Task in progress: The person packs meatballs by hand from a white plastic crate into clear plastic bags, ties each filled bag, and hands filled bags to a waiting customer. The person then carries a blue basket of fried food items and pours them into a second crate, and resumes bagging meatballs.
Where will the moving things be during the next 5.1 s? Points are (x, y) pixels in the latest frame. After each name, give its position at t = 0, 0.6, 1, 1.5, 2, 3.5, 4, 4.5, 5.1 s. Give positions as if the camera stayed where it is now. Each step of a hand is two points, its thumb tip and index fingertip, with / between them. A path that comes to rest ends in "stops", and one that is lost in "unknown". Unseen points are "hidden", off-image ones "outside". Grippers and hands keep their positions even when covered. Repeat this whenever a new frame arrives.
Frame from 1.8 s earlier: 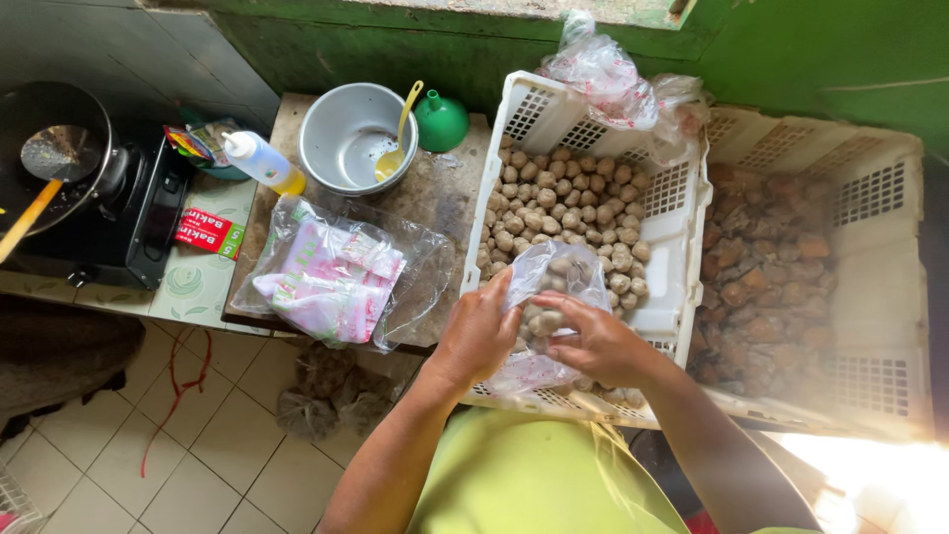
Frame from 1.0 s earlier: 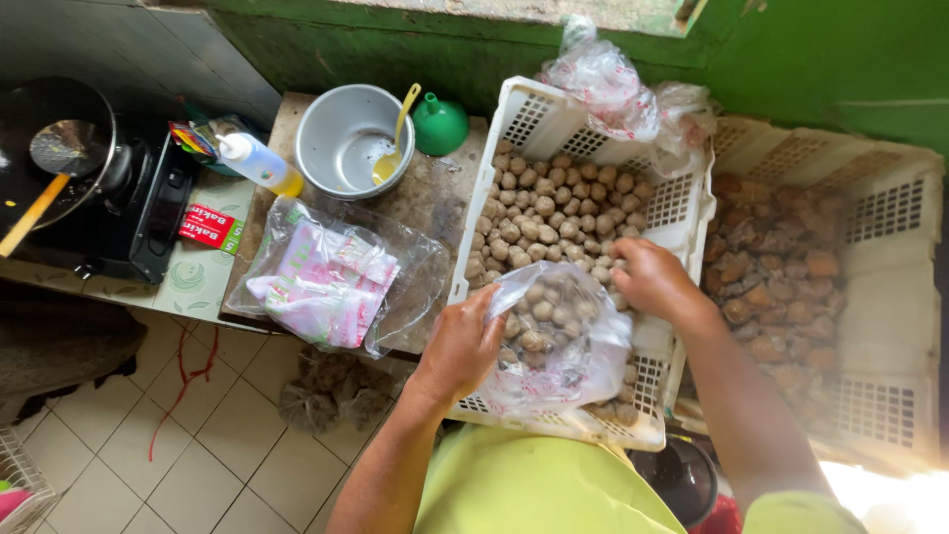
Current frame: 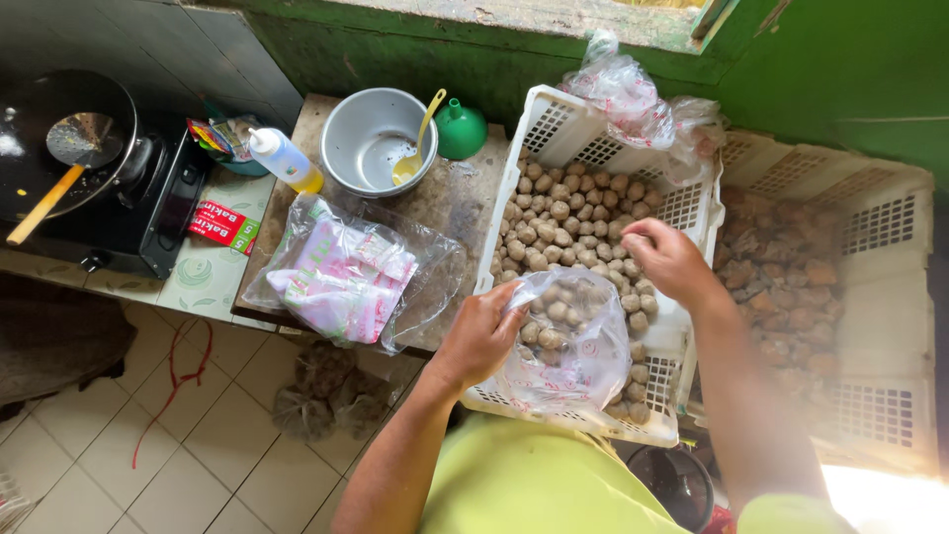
clear plastic bag with red print, holding meatballs: (560, 340) (552, 345) (557, 357) (556, 350) (558, 353) (566, 357) (565, 340) (554, 345) (562, 387)
left hand: (523, 305)/(528, 282) (510, 314)/(525, 295) (516, 331)/(521, 299) (527, 324)/(517, 283) (515, 361)/(516, 297) (528, 354)/(539, 323) (530, 353)/(505, 294) (535, 361)/(540, 325) (490, 369)/(511, 355)
right hand: (621, 245)/(616, 241) (530, 334)/(527, 321) (573, 379)/(576, 361) (569, 392)/(563, 317) (566, 397)/(567, 349) (638, 317)/(636, 310) (640, 312)/(632, 301) (540, 345)/(545, 329) (617, 408)/(620, 380)

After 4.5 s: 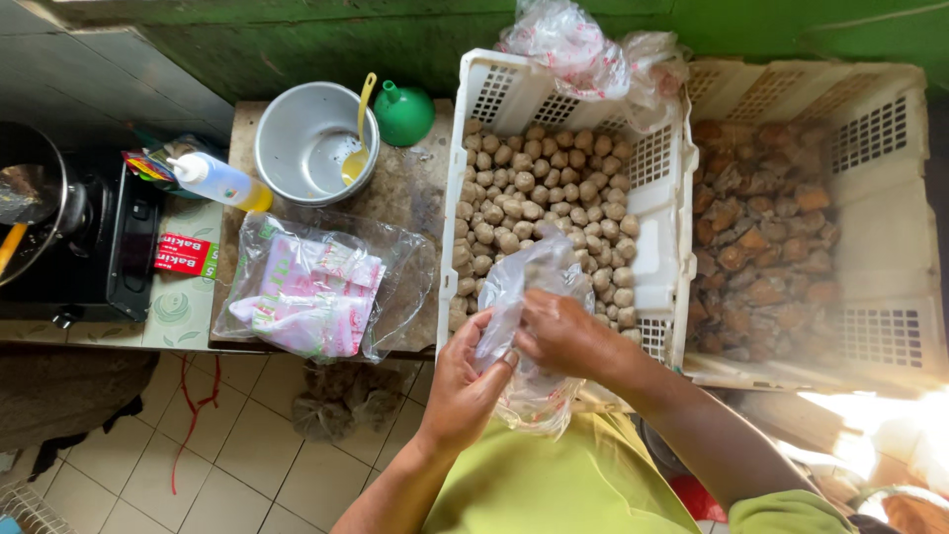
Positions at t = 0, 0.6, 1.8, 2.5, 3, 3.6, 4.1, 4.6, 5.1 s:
clear plastic bag with red print, holding meatballs: (534, 329) (547, 374) (564, 339) (554, 338) (560, 337) (552, 331) stops
left hand: (513, 354)/(513, 314) (464, 373)/(484, 354) (517, 335)/(532, 340) (511, 326)/(522, 319) (509, 320)/(524, 301) (503, 320)/(518, 297) (503, 315)/(517, 310) (501, 318)/(514, 306) (495, 315)/(508, 299)
right hand: (522, 329)/(526, 311) (611, 382)/(610, 352) (626, 281)/(619, 274) (598, 284)/(594, 269) (584, 204)/(571, 193) (519, 205)/(518, 197) (552, 269)/(538, 260) (544, 215)/(540, 209) (520, 191)/(508, 173)

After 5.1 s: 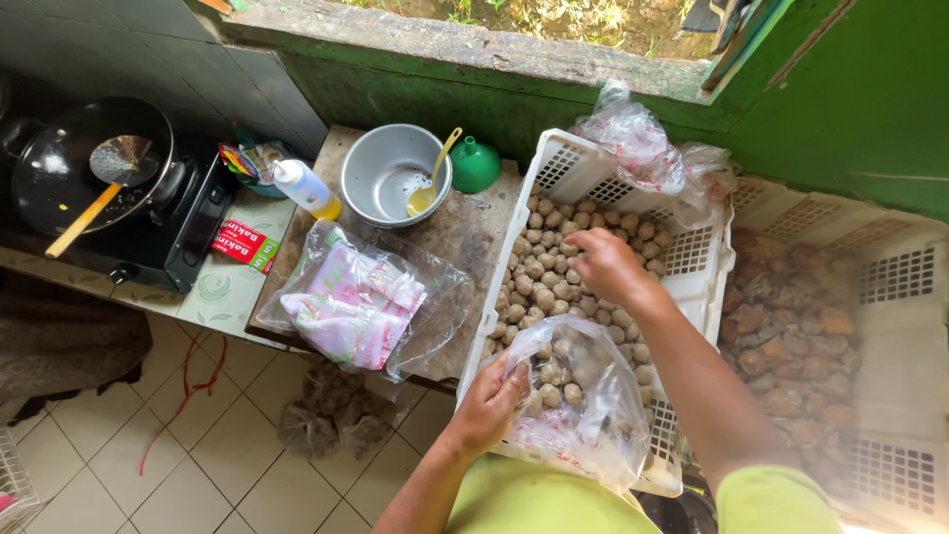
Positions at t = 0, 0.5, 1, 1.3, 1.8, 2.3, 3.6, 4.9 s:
right hand: (570, 261)/(562, 243) (585, 354)/(569, 326) (565, 240)/(555, 230) (592, 287)/(585, 277) (573, 270)/(576, 252) (596, 331)/(581, 319) (559, 371)/(549, 361) (620, 403)/(604, 379)

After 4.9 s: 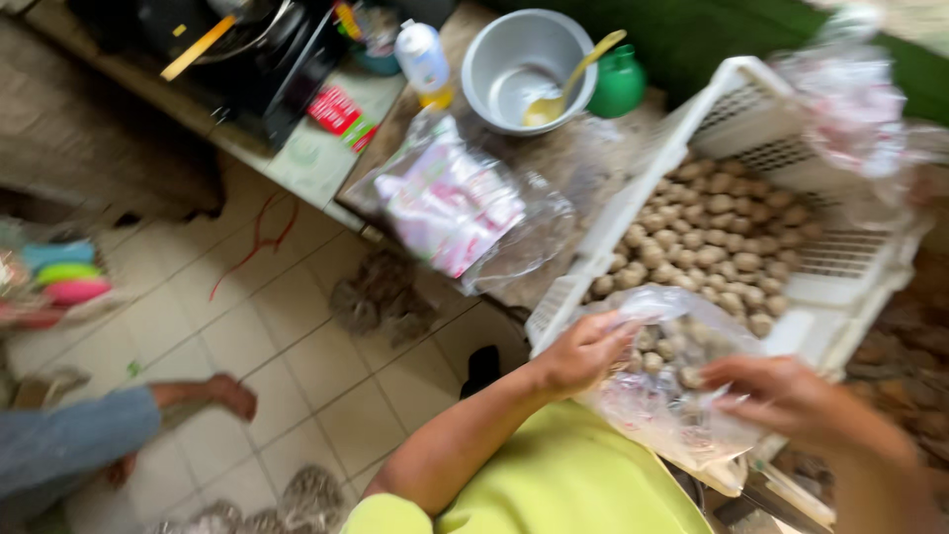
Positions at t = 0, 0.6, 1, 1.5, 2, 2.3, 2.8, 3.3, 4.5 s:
clear plastic bag with red print, holding meatballs: (670, 374) (674, 378) (656, 383) (662, 375) (658, 370) (657, 365) (654, 370) (658, 369) (648, 378)
left hand: (633, 329)/(654, 326) (618, 322)/(639, 305) (615, 325)/(644, 315) (610, 320)/(638, 312) (603, 314)/(629, 304) (603, 310)/(629, 300) (605, 310)/(631, 298) (606, 311)/(632, 299) (597, 321)/(621, 322)
right hand: (710, 394)/(697, 363) (701, 274)/(697, 251) (673, 355)/(663, 344) (702, 246)/(709, 232) (709, 240)/(706, 228) (721, 190)/(718, 182) (702, 306)/(684, 287) (731, 240)/(723, 219) (666, 414)/(715, 362)

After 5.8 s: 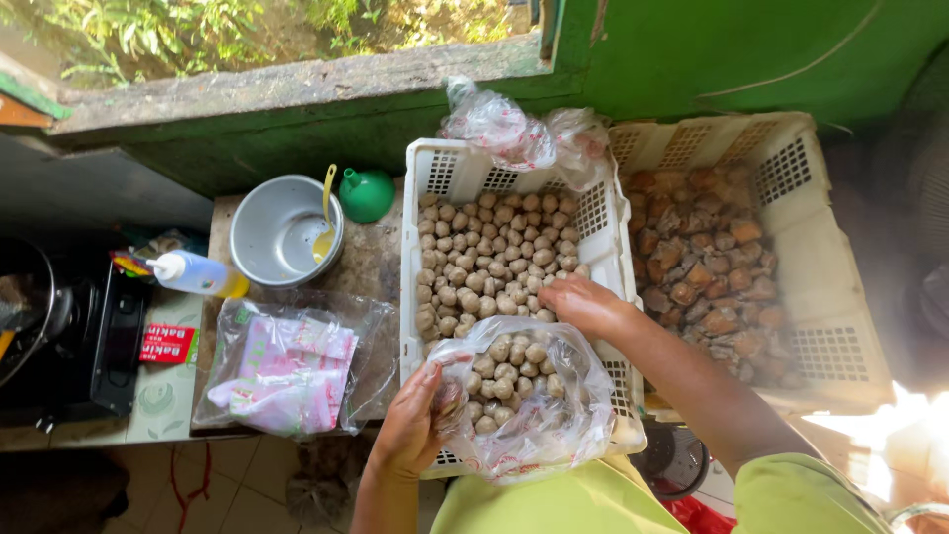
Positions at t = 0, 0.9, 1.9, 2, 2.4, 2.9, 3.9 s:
left hand: (437, 366)/(465, 360) (480, 384)/(501, 403) (467, 385)/(496, 383) (455, 372)/(480, 365) (465, 378)/(495, 379) (445, 363)/(473, 348) (437, 364)/(462, 349)
right hand: (559, 319)/(549, 303) (540, 298)/(533, 290) (474, 291)/(472, 282) (487, 288)/(488, 281) (472, 272)/(472, 262) (482, 285)/(483, 274) (487, 347)/(472, 331)

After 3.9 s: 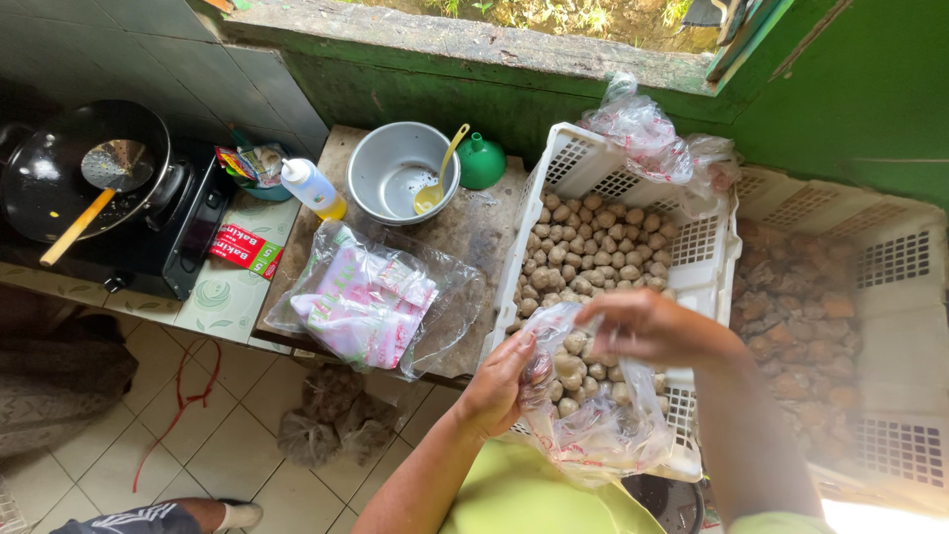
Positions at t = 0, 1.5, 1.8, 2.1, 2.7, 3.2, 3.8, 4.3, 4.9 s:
left hand: (532, 340)/(557, 334) (545, 354)/(573, 354) (541, 350)/(569, 348) (568, 393)/(588, 413) (560, 383)/(583, 398) (537, 355)/(559, 355) (556, 380)/(584, 391) (559, 381)/(584, 392) (551, 371)/(569, 380)
right hand: (596, 337)/(581, 319) (591, 262)/(590, 250) (602, 358)/(590, 345) (589, 273)/(569, 259) (628, 321)/(599, 296) (641, 367)/(628, 346) (591, 290)/(580, 272) (577, 298)/(572, 283) (583, 286)/(579, 268)

